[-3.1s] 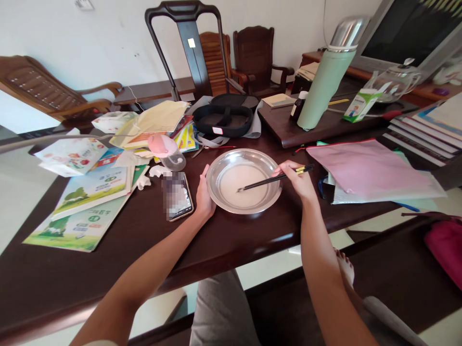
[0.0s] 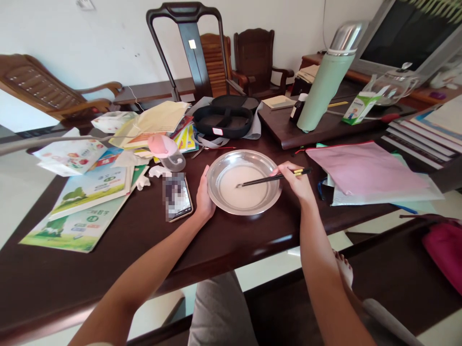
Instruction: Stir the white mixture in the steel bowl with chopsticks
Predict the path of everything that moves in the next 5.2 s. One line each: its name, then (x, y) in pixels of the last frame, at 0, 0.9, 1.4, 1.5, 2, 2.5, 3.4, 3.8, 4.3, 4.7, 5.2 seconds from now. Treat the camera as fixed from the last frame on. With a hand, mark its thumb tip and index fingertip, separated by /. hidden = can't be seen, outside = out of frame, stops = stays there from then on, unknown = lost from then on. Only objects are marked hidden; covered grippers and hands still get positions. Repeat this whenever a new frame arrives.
black chopsticks with gold bands: (275, 178) (287, 178) (276, 178) (280, 174) (285, 179) (278, 181) (282, 176) (285, 175) (281, 180) (277, 180) (280, 175)
right hand: (280, 165)/(276, 176) (291, 158)/(284, 171) (280, 165)/(277, 175) (284, 162)/(279, 172) (289, 159)/(283, 171) (283, 163)/(277, 174) (287, 159)/(281, 171) (289, 158)/(284, 170) (285, 161)/(281, 172) stops

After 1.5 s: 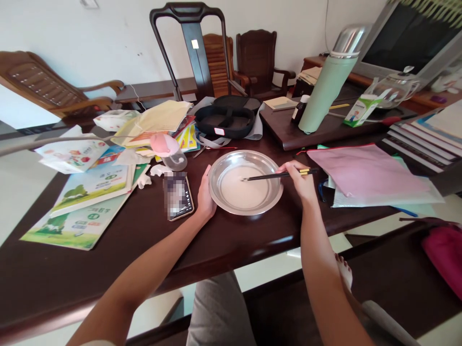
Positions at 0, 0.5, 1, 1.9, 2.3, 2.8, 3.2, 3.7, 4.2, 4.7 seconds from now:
left hand: (208, 172)/(210, 163) (208, 171)/(209, 164) (215, 176)/(209, 162) stops

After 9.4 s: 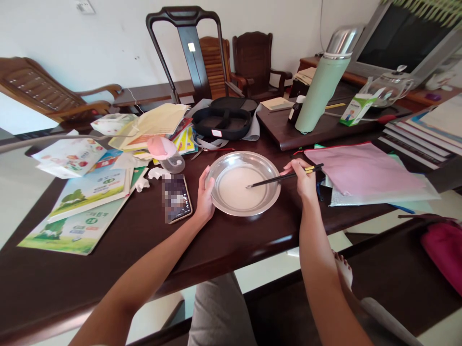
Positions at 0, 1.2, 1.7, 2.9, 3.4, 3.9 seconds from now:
black chopsticks with gold bands: (285, 177) (281, 179) (276, 177) (281, 174) (285, 178) (276, 180)
right hand: (289, 158)/(283, 171) (285, 160)/(279, 172) (280, 164)/(276, 173) (288, 159)/(281, 170) (290, 158)/(282, 170) (280, 165)/(276, 174)

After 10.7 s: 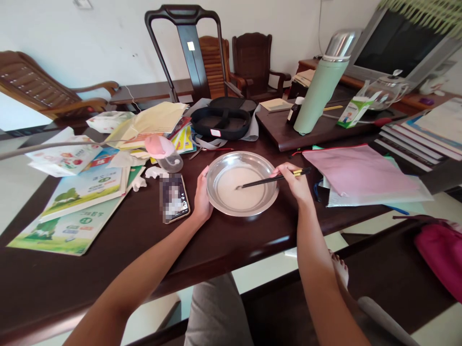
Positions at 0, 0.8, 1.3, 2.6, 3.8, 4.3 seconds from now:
black chopsticks with gold bands: (274, 179) (275, 178) (284, 177) (280, 182) (278, 183) (273, 179)
right hand: (279, 165)/(275, 174) (281, 163)/(276, 172) (289, 159)/(282, 170) (285, 161)/(279, 173) (283, 163)/(277, 174) (278, 166)/(273, 175)

